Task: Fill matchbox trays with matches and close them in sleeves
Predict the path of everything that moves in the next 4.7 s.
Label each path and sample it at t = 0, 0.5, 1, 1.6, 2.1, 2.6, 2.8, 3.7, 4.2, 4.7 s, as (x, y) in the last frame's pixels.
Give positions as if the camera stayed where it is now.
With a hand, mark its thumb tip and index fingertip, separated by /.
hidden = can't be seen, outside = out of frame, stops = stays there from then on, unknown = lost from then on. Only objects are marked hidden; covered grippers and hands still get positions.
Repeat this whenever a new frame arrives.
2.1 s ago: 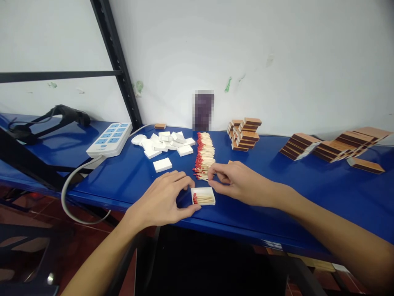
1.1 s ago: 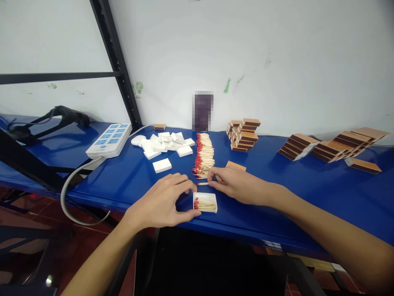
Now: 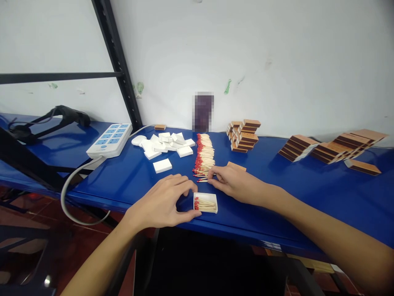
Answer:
white matchbox tray: (206, 203) (201, 194) (204, 198) (205, 201) (201, 192) (204, 197) (205, 203) (205, 202) (204, 199) (204, 198)
left hand: (200, 212)/(193, 199) (198, 203)/(191, 192) (199, 207)/(192, 196) (200, 212)/(192, 199) (197, 200)/(190, 191) (199, 207)/(193, 194) (201, 212)/(195, 198) (201, 211)/(196, 196) (201, 207)/(194, 196) (200, 206)/(193, 196)
right hand: (210, 180)/(212, 186) (206, 190)/(209, 194) (209, 178)/(209, 182) (212, 180)/(215, 185) (209, 187)/(215, 192) (212, 180)/(213, 183) (212, 179)/(214, 182) (210, 184)/(214, 188) stops

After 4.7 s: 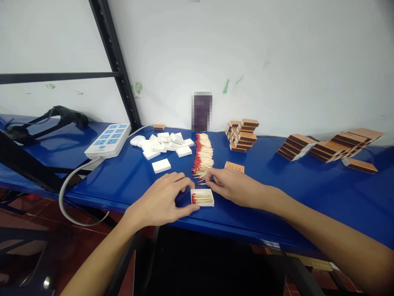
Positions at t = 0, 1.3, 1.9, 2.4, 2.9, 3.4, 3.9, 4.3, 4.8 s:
right hand: (208, 183)/(212, 188) (210, 180)/(214, 187) (210, 177)/(207, 178) (209, 177)/(210, 177) (210, 175)/(212, 179) (210, 178)/(212, 183) (211, 182)/(215, 186) (209, 194)/(213, 197) (210, 181)/(213, 186)

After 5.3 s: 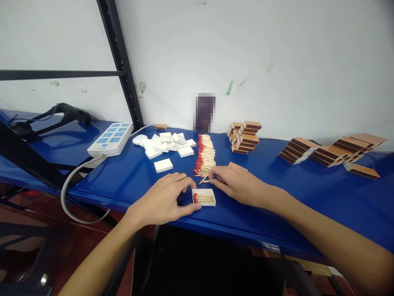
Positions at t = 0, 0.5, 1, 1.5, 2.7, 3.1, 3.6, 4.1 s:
red-tipped match: (204, 179) (201, 181) (201, 181) (201, 181) (206, 185) (208, 186) (205, 183) hidden
right hand: (211, 179)/(213, 185) (212, 183)/(216, 188) (210, 190)/(214, 196) (208, 182)/(203, 182) (212, 182)/(214, 187) (212, 182)/(212, 183) (213, 181)/(217, 189) (214, 175)/(212, 176)

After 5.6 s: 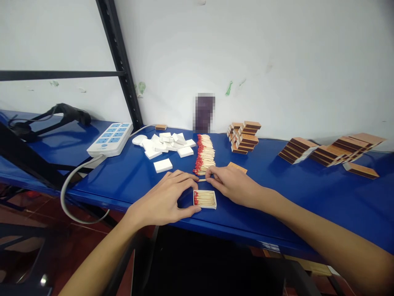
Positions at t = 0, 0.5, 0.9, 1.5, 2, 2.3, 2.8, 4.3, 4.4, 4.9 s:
white matchbox tray: (205, 199) (200, 193) (204, 196) (203, 197) (204, 197) (200, 191) (204, 197) stops
left hand: (201, 210)/(198, 196) (200, 201)/(193, 190) (201, 205)/(196, 191) (200, 208)/(197, 195) (200, 208)/(197, 195) (198, 201)/(192, 189) (201, 207)/(196, 194) stops
right hand: (209, 178)/(209, 183) (207, 189)/(208, 194) (211, 176)/(209, 177) (210, 176)/(208, 179) (210, 177)/(212, 183) (207, 182)/(210, 187) (211, 173)/(211, 179) (213, 175)/(214, 179) (212, 175)/(213, 179) (209, 176)/(210, 180)

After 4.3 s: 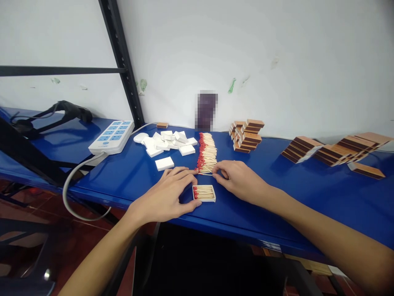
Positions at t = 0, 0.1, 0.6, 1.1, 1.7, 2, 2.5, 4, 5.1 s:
right hand: (215, 173)/(216, 177) (214, 173)/(216, 178) (212, 175)/(212, 179) (210, 174)/(211, 178) (213, 171)/(213, 175) (213, 170)/(213, 170) (213, 173)/(213, 177) (212, 199)/(219, 203) (207, 194)/(213, 199)

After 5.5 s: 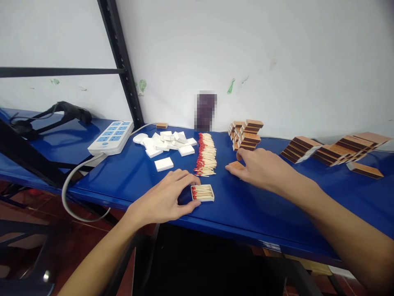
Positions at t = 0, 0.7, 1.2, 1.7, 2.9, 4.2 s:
orange matchbox sleeve: (236, 168) (221, 192) (211, 193) (204, 195) (282, 154) hidden
white matchbox tray: (164, 164) (164, 164) (164, 164) (164, 164) (164, 164) (192, 183)
left hand: (199, 202)/(200, 190) (198, 200)/(200, 187) (199, 203)/(203, 185) (202, 209)/(194, 204) (161, 173)/(155, 166) (185, 182)/(196, 173)
right hand: (228, 166)/(239, 163) (225, 199)/(222, 189) (214, 202)/(211, 192) (209, 206)/(203, 196) (283, 158)/(291, 165) (252, 142)/(245, 136)

